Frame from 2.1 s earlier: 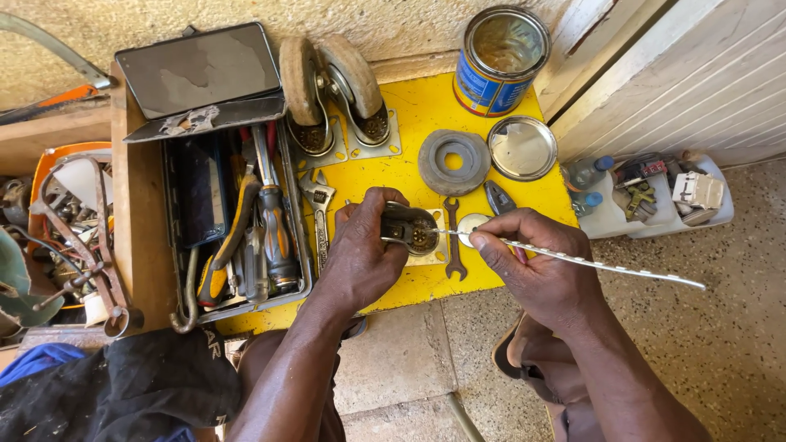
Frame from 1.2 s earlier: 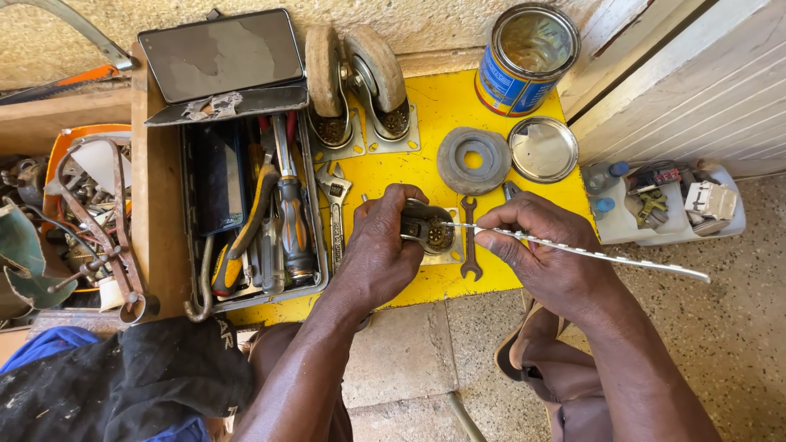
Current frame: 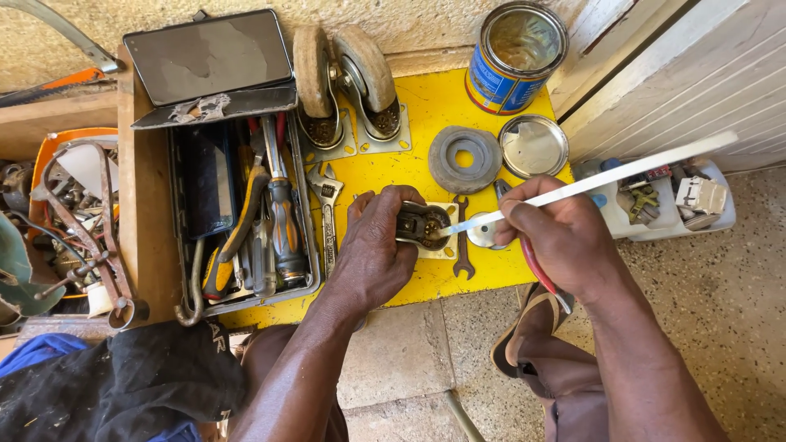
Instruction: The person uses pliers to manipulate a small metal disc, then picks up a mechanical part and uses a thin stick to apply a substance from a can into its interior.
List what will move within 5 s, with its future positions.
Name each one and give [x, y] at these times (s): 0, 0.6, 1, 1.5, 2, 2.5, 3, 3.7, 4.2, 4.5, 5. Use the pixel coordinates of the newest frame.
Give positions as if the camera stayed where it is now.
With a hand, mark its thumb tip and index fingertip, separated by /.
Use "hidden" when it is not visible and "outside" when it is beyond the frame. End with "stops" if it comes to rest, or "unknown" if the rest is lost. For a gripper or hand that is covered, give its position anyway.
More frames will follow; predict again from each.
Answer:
metal caster bracket without wheel: [425, 226] [434, 225] [437, 224] [433, 222] [440, 226] [439, 228] [437, 224] [438, 226] [446, 231] [446, 226] [437, 221]
thin white LED strip stick: [580, 187] [591, 223] [577, 225] [586, 234] [583, 230] [589, 233] [628, 261] [543, 247] [537, 251] [535, 246] [545, 242]
left hand: [401, 248]/[421, 204] [421, 238]/[439, 216] [432, 231]/[437, 218] [428, 228]/[430, 215] [433, 235]/[439, 220] [436, 237]/[444, 221] [410, 243]/[429, 211] [422, 233]/[429, 211] [427, 239]/[440, 216] [421, 242]/[434, 211] [413, 237]/[425, 207]
right hand: [511, 212]/[499, 212] [561, 220]/[540, 214] [532, 223]/[514, 216] [532, 239]/[517, 227] [523, 242]/[510, 230] [523, 245]/[507, 232] [579, 216]/[556, 203] [524, 217]/[510, 198] [519, 211]/[500, 188] [510, 219]/[490, 197] [522, 226]/[503, 207]

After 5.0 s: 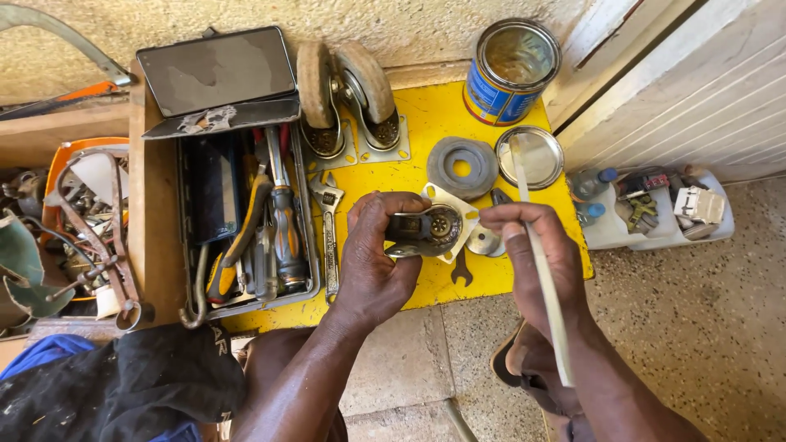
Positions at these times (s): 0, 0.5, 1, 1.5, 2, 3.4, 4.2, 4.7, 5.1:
metal caster bracket without wheel: [432, 227] [446, 233] [457, 245] [464, 250] [459, 251] [441, 245] [425, 233] stops
thin white LED strip stick: [537, 249] [544, 242] [552, 250] [548, 253] [551, 260] [569, 257] [617, 283] [562, 297] [555, 292]
left hand: [410, 243]/[420, 214] [415, 255]/[416, 210] [435, 263]/[413, 228] [440, 269]/[422, 235] [433, 268]/[422, 227] [416, 271]/[420, 228] [420, 262]/[430, 212] [425, 260]/[437, 209] [426, 252]/[436, 211]
right hand: [515, 233]/[497, 215] [511, 222]/[508, 203] [499, 245]/[522, 236] [500, 243]/[506, 229] [472, 241]/[481, 219] [522, 223]/[533, 227] [526, 266]/[521, 250] [493, 275]/[476, 258] [492, 262]/[470, 255]

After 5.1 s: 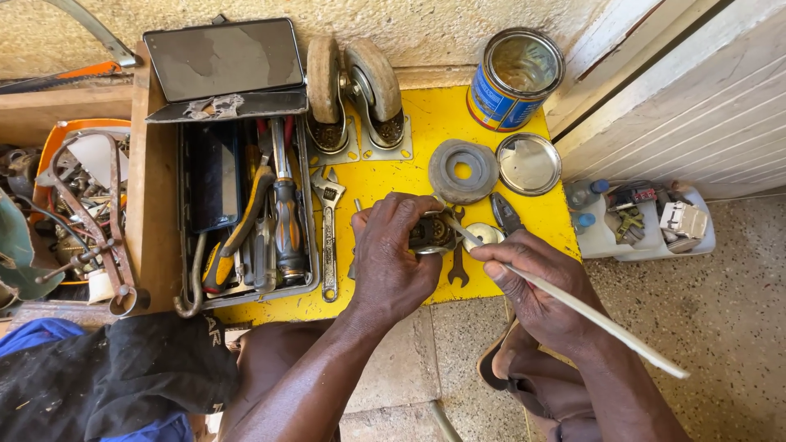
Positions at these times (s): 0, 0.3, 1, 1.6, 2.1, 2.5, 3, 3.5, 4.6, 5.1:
metal caster bracket without wheel: [431, 232] [432, 231] [436, 233] [444, 236] stops
thin white LED strip stick: [555, 292] [582, 291] [604, 276] [610, 233] [578, 238] [595, 233] [579, 228] [571, 224] [605, 229] [604, 216]
left hand: [428, 249]/[442, 209] [426, 248]/[442, 209] [432, 249]/[449, 214] [448, 245]/[456, 225] stops
right hand: [495, 261]/[473, 254] [506, 261]/[483, 254] [519, 258]/[494, 252] [551, 236]/[516, 243] [518, 242]/[491, 244] [538, 234]/[508, 236] [524, 229]/[498, 230] [525, 222]/[497, 224] [534, 234]/[510, 243] [525, 224]/[503, 239]

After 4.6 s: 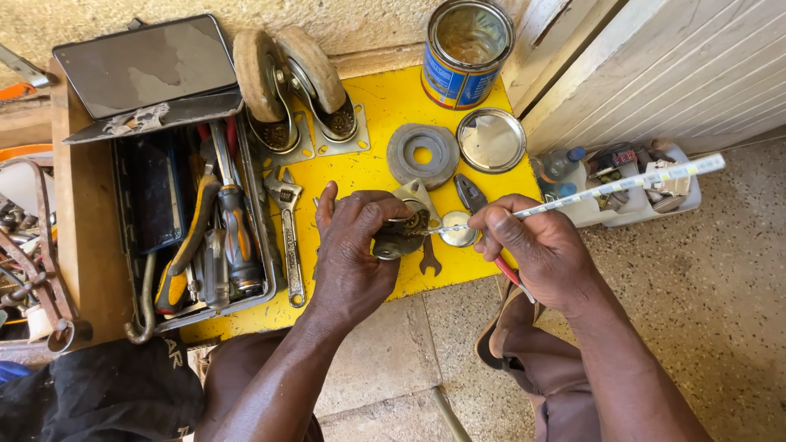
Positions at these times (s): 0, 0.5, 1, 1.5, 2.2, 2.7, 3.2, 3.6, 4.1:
thin white LED strip stick: [567, 200] [564, 187] [577, 194] [584, 196] [531, 188] [563, 180] [565, 182] [559, 185] [551, 213]
left hand: [402, 234]/[414, 216] [406, 232]/[415, 217] [402, 233]/[414, 214] [400, 233]/[411, 213] [393, 231]/[398, 208] [389, 232]/[397, 207] [395, 235]/[405, 211] [397, 232]/[401, 210] [392, 230]/[398, 203]
right hand: [496, 213]/[476, 225] [485, 205]/[467, 222] [496, 201]/[476, 223] [499, 202]/[479, 224] [514, 177]/[488, 196] [528, 178]/[499, 193] [510, 187]/[485, 200] [485, 205]/[465, 215] [475, 225]/[456, 238]

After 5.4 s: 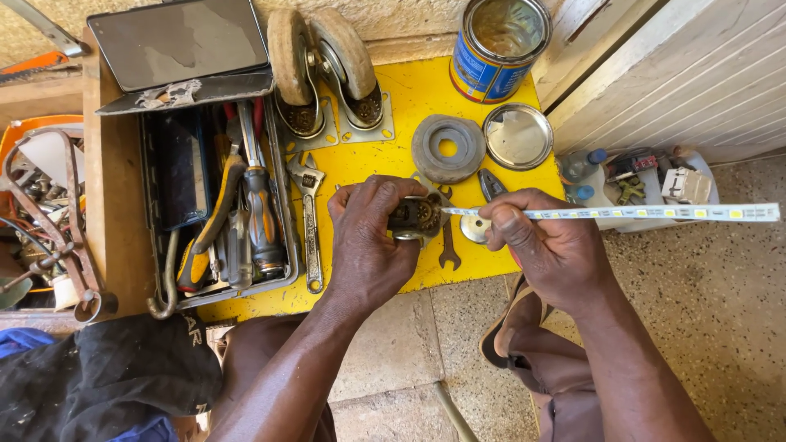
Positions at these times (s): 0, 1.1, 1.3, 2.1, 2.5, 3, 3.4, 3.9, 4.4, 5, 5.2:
metal caster bracket without wheel: [416, 215] [409, 210] [405, 206] [419, 212] [427, 210] [431, 212] stops
thin white LED strip stick: [601, 212] [565, 228] [579, 249] [587, 256] [599, 241] [592, 237] [585, 244] [579, 249] [580, 209] [545, 207] [550, 205]
left hand: [408, 231]/[426, 193] [393, 225]/[400, 178] [392, 228]/[397, 178] [415, 228]/[431, 195] [419, 221]/[429, 200] [423, 224]/[432, 201] [430, 230]/[440, 211] [435, 229]/[446, 213] [431, 230]/[445, 212] stops
right hand: [507, 216]/[486, 221] [500, 225]/[488, 211] [501, 231]/[492, 218] [503, 230]/[497, 223] [511, 236]/[499, 230] [517, 237]/[499, 230] [514, 242]/[489, 239] [510, 245]/[485, 240] [521, 222]/[516, 210] stops

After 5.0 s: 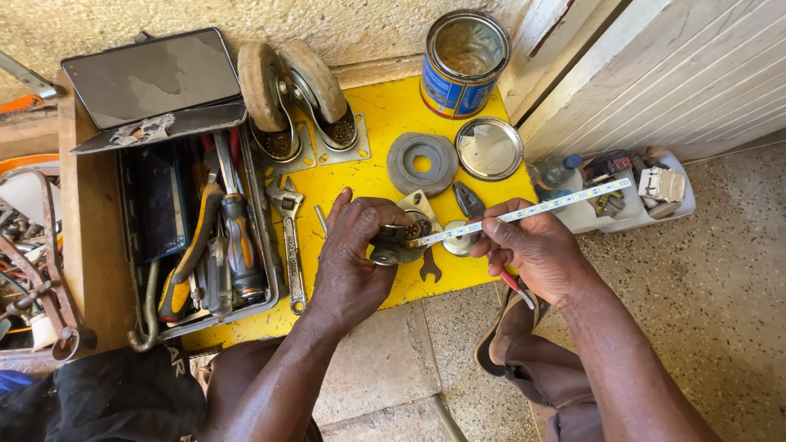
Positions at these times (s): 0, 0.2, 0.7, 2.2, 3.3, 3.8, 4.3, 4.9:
thin white LED strip stick: [519, 215] [523, 212] [532, 205] [573, 221] [562, 220] [554, 256] [542, 239] [539, 244]
right hand: [490, 227]/[485, 220] [495, 225]/[489, 219] [492, 223]/[488, 216] [492, 226]/[493, 218] [477, 227]/[472, 221] [473, 247]/[479, 238] [479, 243]/[481, 232] [504, 240]/[489, 234]

